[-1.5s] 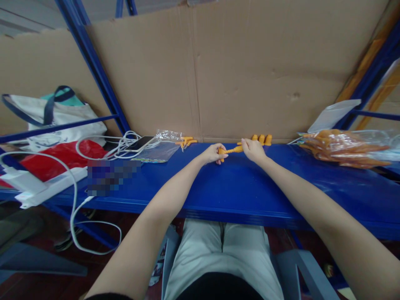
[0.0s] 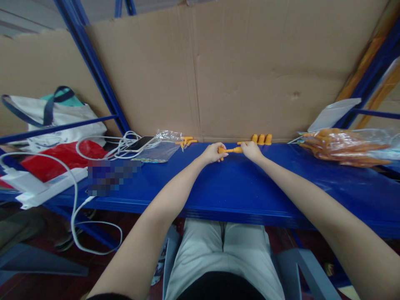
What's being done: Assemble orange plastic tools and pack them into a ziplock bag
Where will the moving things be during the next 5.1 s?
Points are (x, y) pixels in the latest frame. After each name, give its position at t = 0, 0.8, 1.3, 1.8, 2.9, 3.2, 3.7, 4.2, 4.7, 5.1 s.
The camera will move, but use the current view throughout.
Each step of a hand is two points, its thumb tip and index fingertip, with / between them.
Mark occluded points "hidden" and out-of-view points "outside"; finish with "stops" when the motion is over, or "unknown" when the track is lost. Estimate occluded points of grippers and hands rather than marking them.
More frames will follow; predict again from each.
orange T-handle corkscrew: (223, 151) (221, 150) (225, 150) (227, 150) (231, 138) (238, 141) stops
left hand: (227, 155)/(225, 150) (225, 154)/(223, 150) (230, 155)/(227, 150) (230, 155)/(229, 151) (214, 152)/(216, 144) (214, 153)/(217, 148) (214, 154)/(217, 150) (198, 148)/(192, 142) (199, 152)/(197, 148) (203, 149)/(205, 145)
right hand: (242, 143)/(239, 149) (231, 152)/(236, 152) (238, 152)/(239, 151) (238, 154)/(240, 154) (237, 151)/(240, 147) (244, 150)/(246, 147) stops

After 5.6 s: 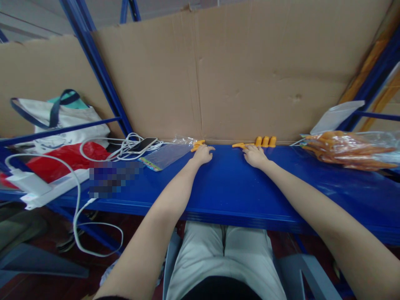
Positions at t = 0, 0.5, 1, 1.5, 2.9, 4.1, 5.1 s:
left hand: (210, 153)/(214, 149) (207, 149)/(204, 147) (195, 150)/(189, 148) (194, 152)/(188, 150) (212, 155)/(214, 148) (214, 156)/(215, 158) (214, 156)/(215, 157)
right hand: (244, 153)/(241, 152) (244, 153)/(241, 152) (244, 153)/(242, 152) (244, 153)/(242, 152) (244, 153)/(241, 153) (243, 150)/(240, 150) (274, 143)/(273, 138)

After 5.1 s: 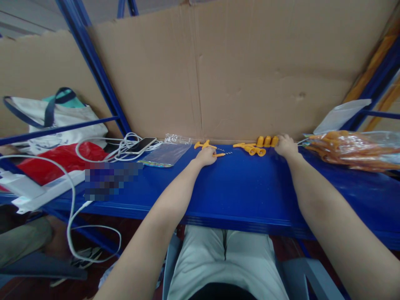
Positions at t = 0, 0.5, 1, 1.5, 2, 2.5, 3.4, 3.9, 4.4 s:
orange corkscrew sleeve: (275, 141) (273, 142) (277, 150) (278, 145) (282, 145) (270, 145) (247, 146) (244, 149) (236, 154)
right hand: (276, 144)/(275, 138) (272, 145)/(271, 137) (276, 141)/(276, 141) (272, 149)/(278, 147) (275, 149)/(279, 148) unknown

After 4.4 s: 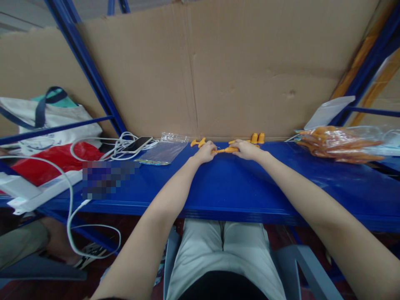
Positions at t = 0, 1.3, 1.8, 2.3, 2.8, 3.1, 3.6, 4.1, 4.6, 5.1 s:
orange T-handle corkscrew: (218, 151) (215, 148) (215, 149) (215, 149) (215, 149) (215, 149) (216, 149) (216, 147) (229, 144) (233, 142)
orange corkscrew sleeve: (231, 150) (230, 147) (230, 148) (230, 149) (230, 149) (230, 149) (230, 149) (230, 146) (239, 140) (237, 146)
left hand: (216, 153)/(216, 152) (215, 152)/(216, 148) (215, 152)/(215, 149) (215, 152)/(215, 149) (215, 152)/(215, 150) (214, 152)/(215, 150) (214, 152)/(215, 148) (214, 152)/(216, 144) (212, 151)/(213, 138) (211, 150)/(211, 145)
right hand: (233, 152)/(228, 149) (233, 146)/(233, 146) (233, 140)/(232, 152) (232, 151)/(231, 148) (230, 142)/(233, 152) (231, 142)/(234, 152) (232, 141)/(234, 151) (233, 139)/(234, 148) (233, 139)/(237, 136) (233, 150)/(237, 145)

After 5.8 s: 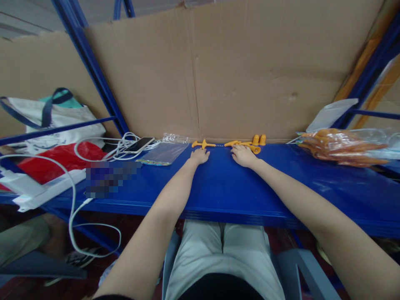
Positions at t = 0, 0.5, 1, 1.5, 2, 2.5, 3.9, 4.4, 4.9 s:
orange T-handle corkscrew: (206, 145) (206, 145) (208, 145) (208, 146) (217, 159) (223, 162) (211, 153) stops
left hand: (209, 151)/(206, 150) (209, 151)/(208, 150) (211, 151)/(207, 152) (210, 151)/(207, 149) (214, 152)/(208, 151) (220, 158)/(225, 156) (209, 155)/(206, 157) stops
right hand: (232, 154)/(230, 152) (232, 154)/(229, 153) (232, 154)/(230, 154) (232, 154)/(229, 154) (232, 154)/(230, 153) (232, 154)/(229, 153) (232, 154)/(229, 151) (257, 137)/(255, 129) unknown

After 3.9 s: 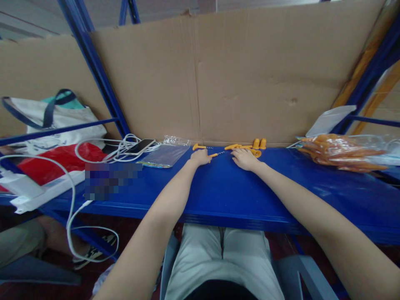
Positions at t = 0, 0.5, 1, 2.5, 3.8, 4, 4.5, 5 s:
orange corkscrew sleeve: (263, 144) hidden hidden (273, 150) (240, 147) (240, 148) (240, 147) (238, 150)
left hand: (210, 158)/(207, 159) (210, 158)/(207, 159) (211, 158)/(207, 161) (211, 158)/(207, 159) (213, 156)/(213, 150) stops
right hand: (233, 157)/(229, 154) (257, 141)/(256, 133) unknown

